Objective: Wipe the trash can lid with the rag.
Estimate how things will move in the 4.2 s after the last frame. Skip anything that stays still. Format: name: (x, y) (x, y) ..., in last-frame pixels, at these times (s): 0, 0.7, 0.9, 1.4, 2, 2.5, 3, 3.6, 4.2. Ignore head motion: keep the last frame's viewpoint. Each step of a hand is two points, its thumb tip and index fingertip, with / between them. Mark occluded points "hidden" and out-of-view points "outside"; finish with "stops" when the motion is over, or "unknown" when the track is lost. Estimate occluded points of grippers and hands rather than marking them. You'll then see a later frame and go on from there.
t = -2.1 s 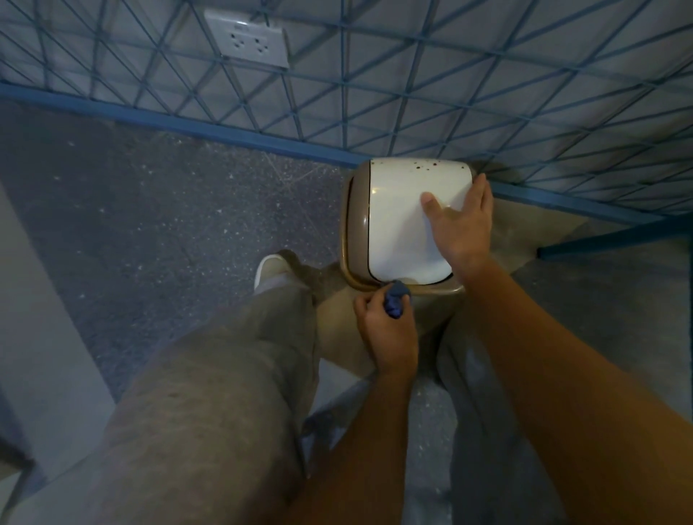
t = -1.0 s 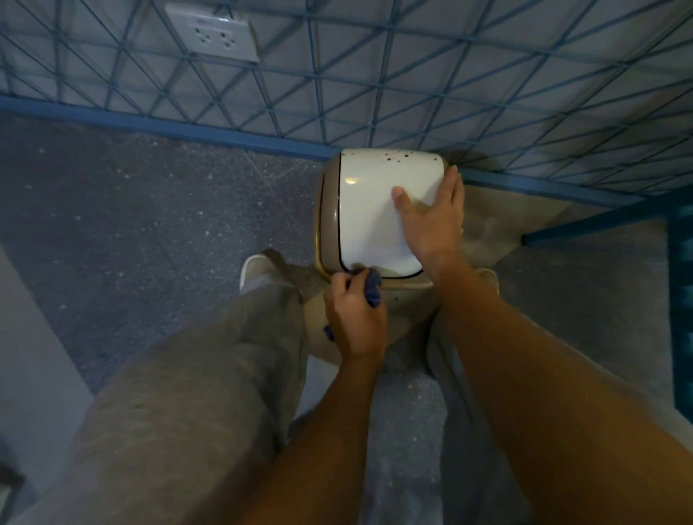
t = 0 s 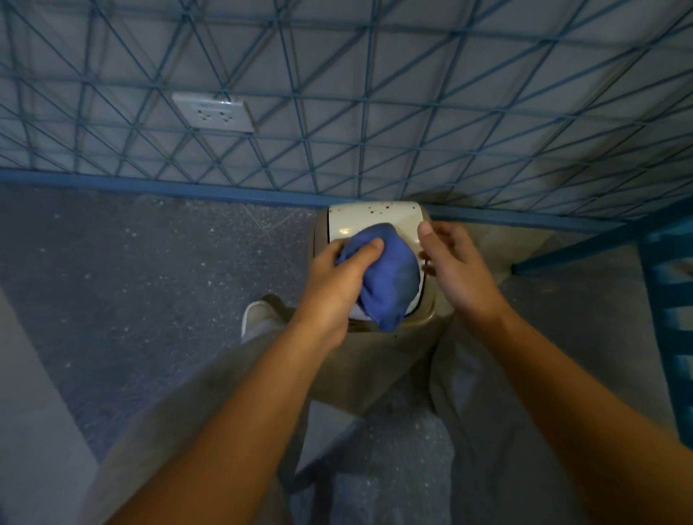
blue rag: (383, 273) (434, 205) (404, 194) (313, 202) (341, 185) (410, 186) (393, 193) (446, 203) (433, 270)
left hand: (376, 241)/(374, 246) (350, 227)/(308, 205) (365, 247)/(297, 221) (360, 245)/(328, 233) (370, 252)/(322, 222) (368, 255)/(324, 227) (373, 252)/(326, 224) (363, 258)/(317, 232) (372, 213)/(337, 199)
right hand: (420, 224)/(416, 225) (466, 168)/(425, 180) (387, 183)/(408, 166) (304, 208)/(313, 171) (332, 188)/(350, 167) (400, 183)/(425, 173) (384, 191)/(405, 165) (454, 181)/(463, 175) (432, 251)/(432, 248)

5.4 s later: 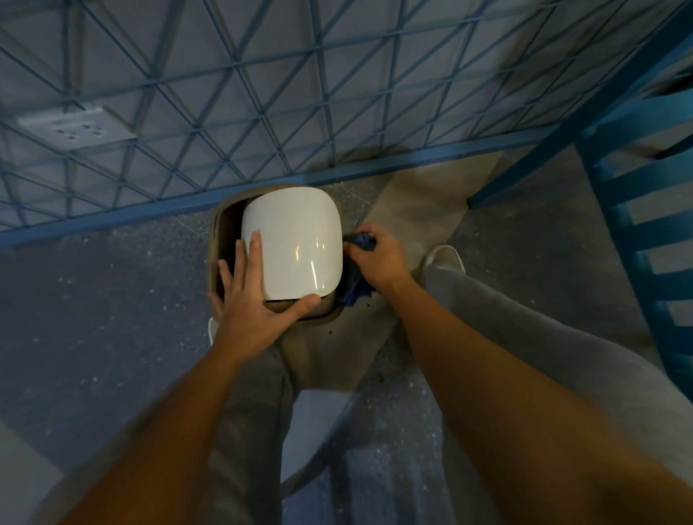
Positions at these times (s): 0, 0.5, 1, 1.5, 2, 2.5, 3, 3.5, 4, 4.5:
blue rag: (355, 271) (356, 251) (350, 246) (354, 301) (345, 241) (350, 300) (346, 251) (349, 307) (346, 239) (348, 271)
left hand: (315, 301)/(253, 230) (322, 288)/(253, 225) (326, 279)/(280, 216) (325, 282)/(279, 221) (323, 279)/(273, 218) stops
right hand: (345, 242)/(352, 235) (349, 234)/(355, 221) (344, 225)/(347, 212) (342, 283)/(346, 271) (333, 223)/(337, 212) (339, 284)/(341, 278) (335, 234)/(338, 225) (340, 291)/(341, 281) (334, 223)/(334, 211) (338, 253)/(342, 246)

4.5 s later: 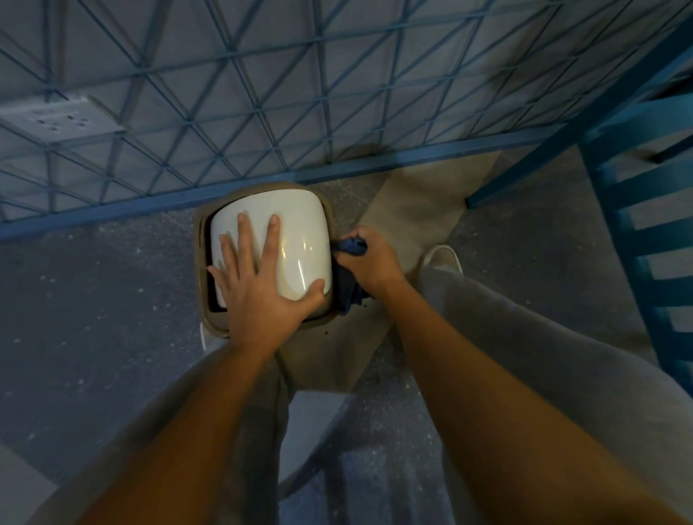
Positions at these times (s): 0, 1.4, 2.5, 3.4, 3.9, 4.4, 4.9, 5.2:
small brown trash can with white swing lid: (269, 254) (282, 252) (269, 234) stops
blue rag: (348, 273) (356, 326) (357, 223) (352, 214) (370, 243) (350, 214) (335, 276) (326, 295)
left hand: (320, 280)/(271, 216) (342, 249)/(270, 203) (331, 255)/(314, 200) (326, 256)/(314, 200) stops
right hand: (337, 253)/(341, 246) (369, 302)/(377, 303) (338, 206)/(342, 197) (331, 190)/(332, 178) (352, 227)/(356, 217) (330, 193)/(328, 182) (337, 258)/(349, 255) (322, 273)/(331, 270)

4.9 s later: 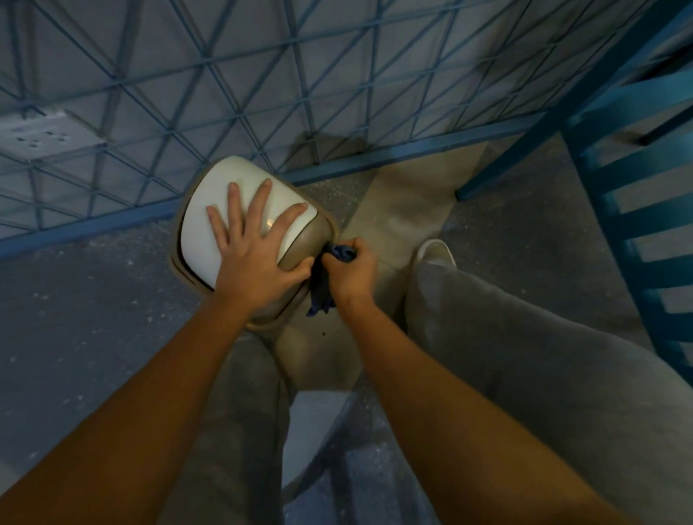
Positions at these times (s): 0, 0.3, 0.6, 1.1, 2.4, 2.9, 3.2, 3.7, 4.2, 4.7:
small brown trash can with white swing lid: (254, 236) (256, 237) (251, 234) (247, 234) (244, 233) (241, 234) (242, 233) (240, 232) (249, 239) (250, 250)
blue rag: (325, 277) (317, 297) (327, 275) (302, 310) (306, 292) (310, 283) (289, 314) (300, 299) (273, 373) (296, 350)
left hand: (312, 258)/(299, 202) (313, 259)/(300, 202) (311, 250)/(295, 195) (307, 243)/(289, 190) (307, 242)/(285, 190) (305, 242)/(284, 190) (303, 241)/(282, 190) (301, 243)/(282, 189) (322, 233)/(291, 179) (234, 204)/(208, 176)
right hand: (326, 259)/(337, 256) (312, 275)/(320, 271) (319, 251)/(327, 244) (294, 296)/(301, 284) (305, 266)/(314, 263) (308, 257)/(318, 255) (289, 291)/(296, 290) (297, 273)/(305, 271) (267, 345)/(274, 346) (289, 315)/(297, 317)

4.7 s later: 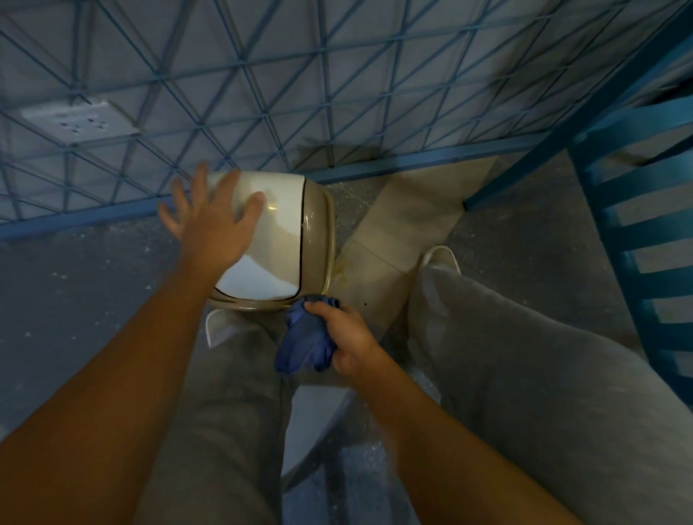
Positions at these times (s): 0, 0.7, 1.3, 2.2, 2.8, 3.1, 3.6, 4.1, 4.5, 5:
small brown trash can with white swing lid: (270, 239) (271, 236) (269, 236) (272, 235) (270, 238) (270, 239) (283, 230) (268, 221) (267, 225) (269, 227)
blue rag: (305, 338) (359, 246) (359, 263) (354, 239) (347, 298) (313, 341) (336, 296) (342, 226) (374, 239) (349, 247)
left hand: (259, 195)/(236, 168) (343, 224)/(311, 155) (337, 225)/(310, 165) (331, 215)/(317, 170) (332, 215)/(315, 168) (332, 210)/(313, 160) (247, 204)/(224, 172) (249, 227)/(201, 202) (289, 257)/(230, 185) (297, 270)/(255, 195)
right hand: (301, 303)/(307, 307) (346, 223)/(352, 220) (348, 245)/(352, 241) (340, 218)/(344, 215) (345, 273)/(351, 272) (305, 309)/(319, 302) (325, 264)/(335, 267) (331, 203)/(331, 212) (364, 215)/(368, 221) (338, 227)/(344, 221)

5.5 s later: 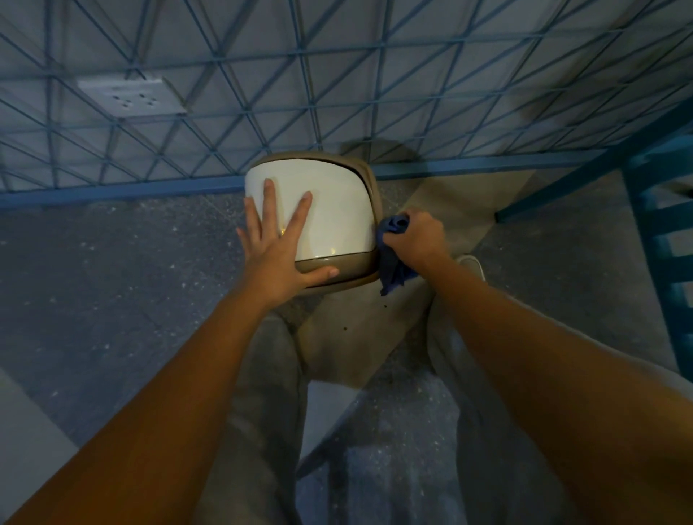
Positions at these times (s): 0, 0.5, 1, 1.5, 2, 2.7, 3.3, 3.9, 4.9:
small brown trash can with white swing lid: (314, 220) (315, 219) (315, 220) (311, 218) (313, 216) (313, 216) (312, 218) (304, 223) (298, 219)
blue rag: (393, 252) (397, 270) (395, 280) (391, 244) (327, 308) (349, 297) (361, 317) (335, 334) (340, 309)
left hand: (336, 269)/(306, 190) (337, 266)/(306, 187) (336, 266)/(305, 187) (337, 263)/(306, 187) (339, 264)/(306, 188) (340, 261)/(307, 188) (341, 253)/(302, 182) (320, 314)/(318, 318) (328, 286)/(317, 293)
right hand: (386, 230)/(397, 223) (387, 249)/(396, 243) (386, 257)/(394, 247) (381, 224)/(391, 211) (340, 277)/(355, 277) (365, 269)/(377, 275) (373, 284)/(381, 289) (317, 272)/(330, 257) (302, 279)/(299, 206)

